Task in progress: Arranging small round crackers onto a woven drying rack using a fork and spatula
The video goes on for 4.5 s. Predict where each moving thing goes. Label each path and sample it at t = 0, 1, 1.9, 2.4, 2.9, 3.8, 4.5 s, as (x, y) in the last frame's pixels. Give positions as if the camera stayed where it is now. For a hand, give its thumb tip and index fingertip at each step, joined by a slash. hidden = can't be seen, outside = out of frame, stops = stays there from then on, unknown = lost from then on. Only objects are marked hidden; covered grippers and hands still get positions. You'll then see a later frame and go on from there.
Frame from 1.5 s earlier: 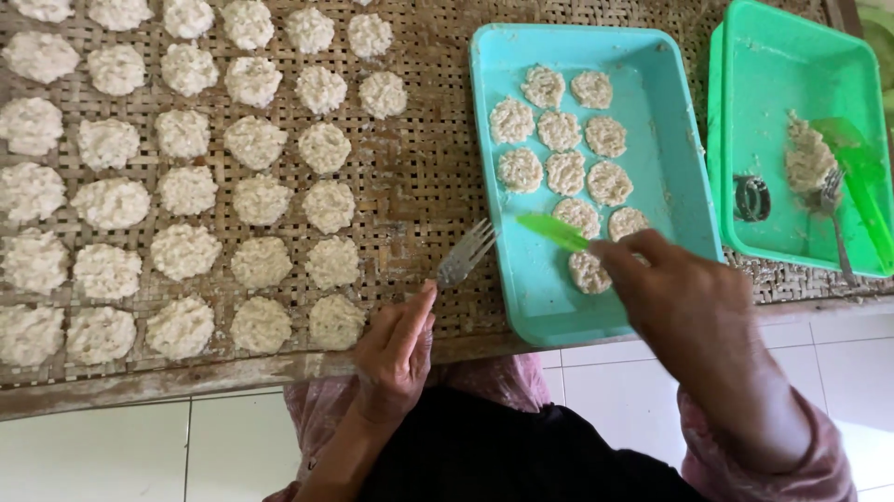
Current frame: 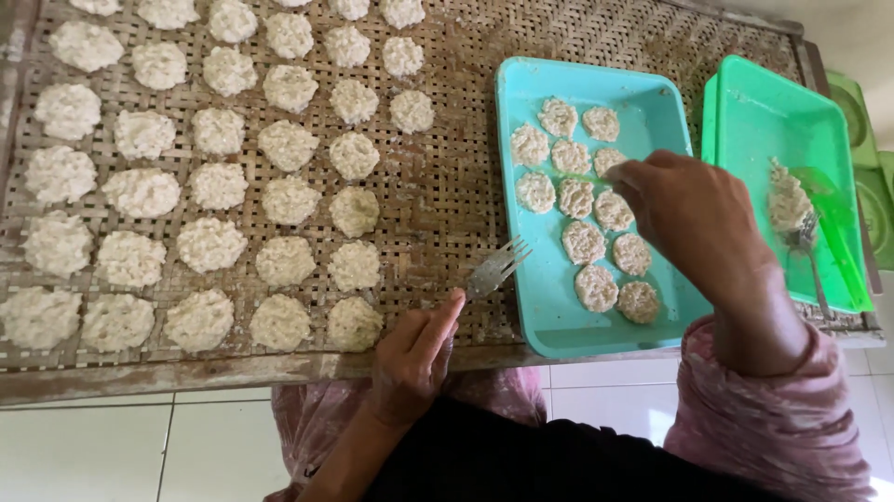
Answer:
metal fork: (486, 278) (484, 270) (486, 273) (482, 271) (446, 248) (386, 183) (383, 160)
green plastic spatula: (587, 179) (582, 235) (568, 210) (565, 207) (605, 166) (449, 140) (445, 136)
round white rice cracker: (535, 192) (535, 192) (535, 192) (527, 177) (544, 138) (383, 150) (385, 150)
left hand: (453, 323)/(459, 295) (449, 321)/(455, 291) (453, 325)/(457, 294) (449, 321)/(454, 293) (424, 322)/(421, 285) (368, 240)/(373, 190) (362, 201)/(376, 161)
right hand: (617, 184)/(612, 175) (630, 268)/(619, 250) (619, 234)/(596, 218) (609, 237)/(595, 215) (658, 212)/(646, 187) (495, 129)/(490, 129) (489, 115)/(484, 122)

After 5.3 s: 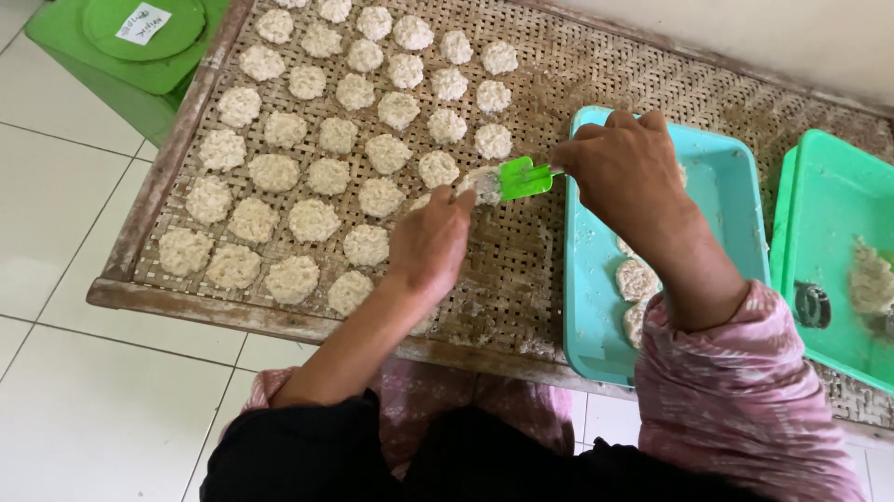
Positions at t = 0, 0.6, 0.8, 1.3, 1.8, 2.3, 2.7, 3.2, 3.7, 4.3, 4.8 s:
metal fork: (479, 187) (471, 184) (470, 183) (435, 189) (437, 195) (440, 201) (443, 196) (442, 203) (453, 196) (484, 210) (461, 191)
green plastic spatula: (529, 179) (533, 173) (541, 158) (531, 153) (541, 160) (527, 180) (508, 181) (516, 181) (516, 175) (531, 191) (544, 169)
left hand: (465, 201)/(467, 209) (457, 207)/(461, 204) (456, 183)/(451, 208) (409, 227)/(418, 204) (424, 211)/(424, 228) (415, 240)/(424, 220) (430, 219)/(428, 232) (429, 211)/(435, 227) (439, 229)/(439, 221) (454, 239)/(474, 212) (430, 224)/(448, 200)
right hand: (571, 163)/(562, 169) (579, 158)/(569, 165) (595, 141)/(588, 142) (589, 158)/(578, 146) (595, 153)/(581, 151) (581, 172)/(570, 169) (563, 177)/(557, 183) (572, 179)/(562, 178) (570, 174)/(559, 171) (582, 189)/(577, 186) (597, 170)/(592, 165)

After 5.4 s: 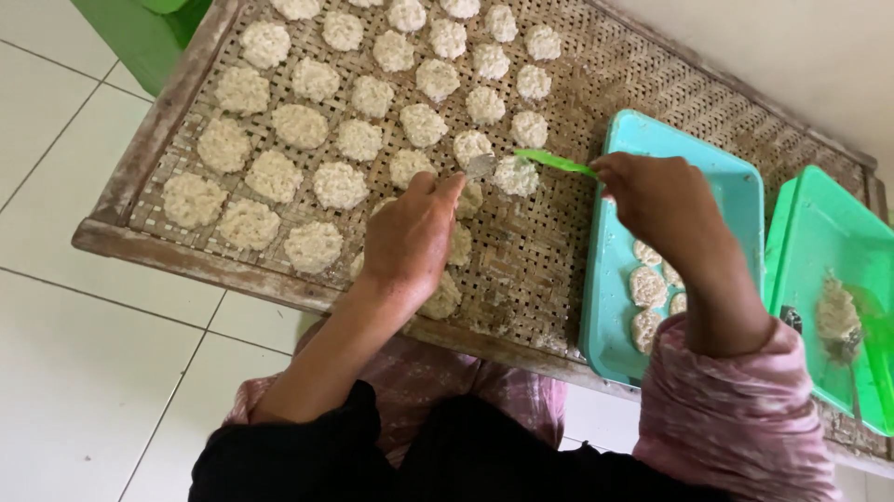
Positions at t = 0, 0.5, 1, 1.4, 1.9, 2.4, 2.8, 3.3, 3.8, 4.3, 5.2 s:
metal fork: (474, 170) (471, 166) (470, 165) (471, 168) (477, 181) (495, 182) (508, 177) (506, 175) (500, 174) (500, 174) (539, 244)
green plastic spatula: (557, 162) (536, 156) (543, 168) (551, 174) (566, 179) (577, 176) (569, 177) (575, 155) (571, 170) (590, 171) (636, 300)
left hand: (439, 206)/(460, 176) (449, 204)/(455, 183) (445, 204)/(453, 182) (439, 206)/(453, 181) (447, 215)/(462, 198) (466, 214)/(480, 189) (486, 205)/(488, 199) (484, 200)/(487, 196) (478, 197)/(481, 190) (464, 203)/(484, 179) (501, 285)/(518, 249)
right hand: (606, 180)/(595, 169) (598, 172)/(591, 178) (615, 178)/(591, 183) (624, 183)/(597, 179) (646, 180)/(605, 167) (638, 178)/(617, 176) (628, 189)/(610, 181) (636, 173)/(618, 164) (625, 184)/(607, 175) (652, 173)/(638, 174) (685, 349)/(668, 320)

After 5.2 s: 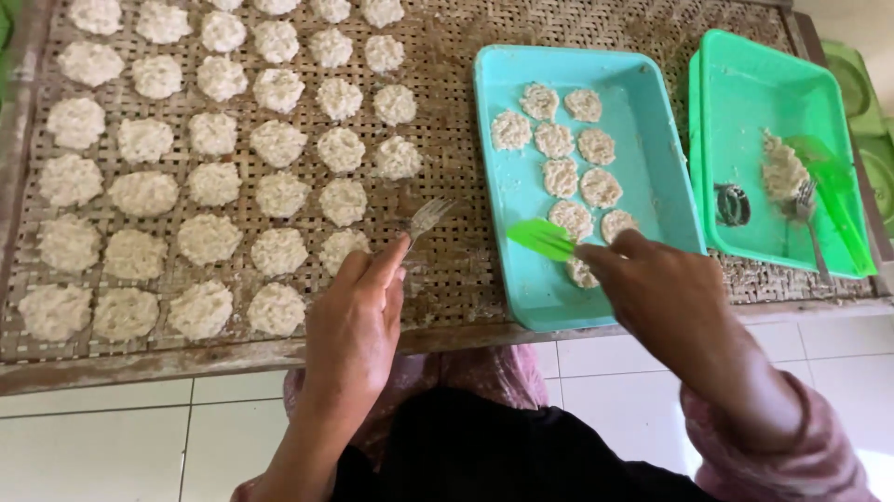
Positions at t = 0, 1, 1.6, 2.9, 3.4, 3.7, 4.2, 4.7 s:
metal fork: (422, 223) (416, 231) (423, 232) (426, 238) (425, 239) (420, 234) (386, 227) (336, 223)
green plastic spatula: (549, 241) (551, 132) (550, 135) (556, 170) (537, 166) (538, 151) (556, 108) (460, 213)
round white rice cracker: (510, 131) (510, 131) (510, 131) (510, 131) (510, 131) (515, 126) (527, 76) (413, 191)
left hand: (397, 280)/(401, 237) (390, 286)/(396, 244) (395, 284)/(400, 243) (403, 288)/(409, 249) (398, 287)/(405, 249) (395, 288)/(402, 248) (359, 287)/(365, 238) (318, 283)/(317, 231)
right hand: (609, 276)/(585, 252) (601, 150)/(590, 145) (600, 159)/(586, 145) (600, 179)/(589, 171) (578, 189)/(568, 188) (574, 168)/(564, 169) (586, 141)/(576, 121) (516, 246)/(501, 233)

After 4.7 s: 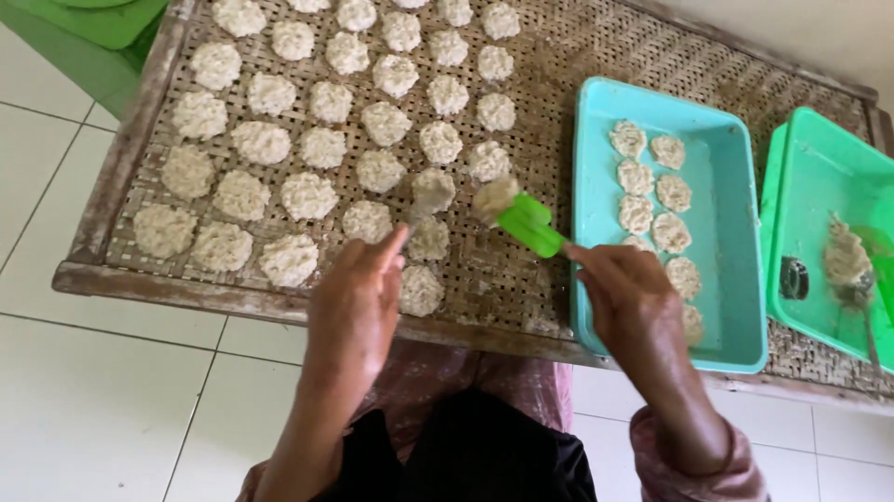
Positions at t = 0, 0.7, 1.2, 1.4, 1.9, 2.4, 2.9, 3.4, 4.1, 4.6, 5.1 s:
metal fork: (422, 211) (470, 225) (467, 230) (464, 227) (458, 226) (464, 219) (464, 206) (460, 212) (435, 222) stops
green plastic spatula: (534, 227) (509, 231) (515, 228) (514, 230) (513, 227) (519, 224) (523, 216) (520, 212) (509, 217) (505, 224) (506, 228)
round white rice cracker: (494, 198) (475, 203) (475, 202) (475, 203) (471, 206) stops
left hand: (391, 262)/(403, 214) (438, 270)/(452, 237) (434, 279)/(446, 241) (431, 278)/(444, 241) (428, 276)/(439, 241) (429, 262)/(443, 230) (431, 246)/(444, 215) (427, 256)/(437, 224) (405, 264)/(414, 234) stops
right hand: (580, 270)/(569, 254) (545, 272)/(535, 261) (559, 259)/(549, 251) (564, 259)/(548, 256) (568, 252)/(557, 248) (575, 247)/(560, 247) (578, 254)/(566, 238) (574, 248)/(558, 229) (564, 254)/(549, 235) (565, 261)/(548, 243) (568, 258)/(553, 244)

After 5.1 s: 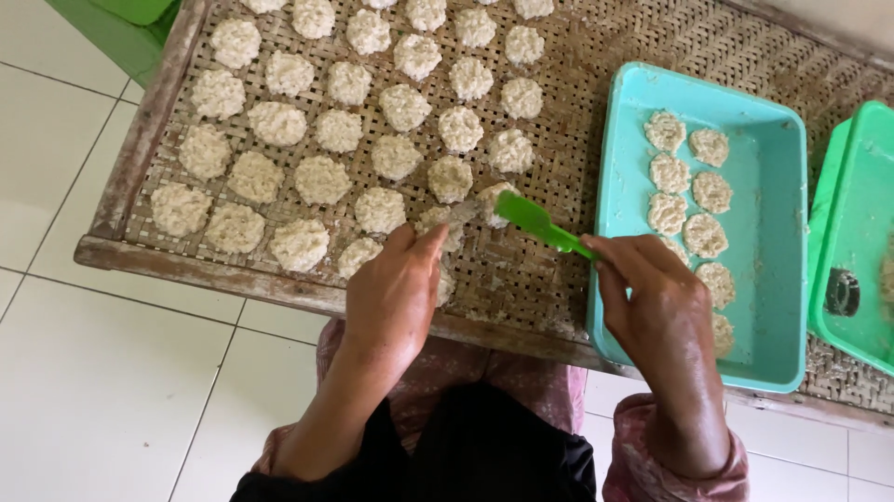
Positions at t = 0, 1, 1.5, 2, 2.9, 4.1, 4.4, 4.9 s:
metal fork: (460, 215) (461, 213) (478, 220) (463, 206) (456, 210) (451, 215) (454, 216) (481, 219)
green plastic spatula: (538, 223) (556, 221) (548, 213) (550, 198) (546, 213) (556, 206) (550, 222) (568, 202)
left hand: (427, 258)/(438, 227) (432, 256)/(444, 219) (446, 260)/(463, 229) (432, 247)/(443, 214) (431, 253)/(439, 219) (426, 255)/(434, 219) (429, 260)/(436, 222) (443, 262)/(462, 229)
right hand: (603, 260)/(587, 243) (618, 267)/(606, 248) (610, 259)/(599, 238) (609, 239)/(598, 220) (608, 247)/(597, 235) (611, 244)/(603, 229) (612, 258)/(601, 246) (634, 256)/(623, 231)

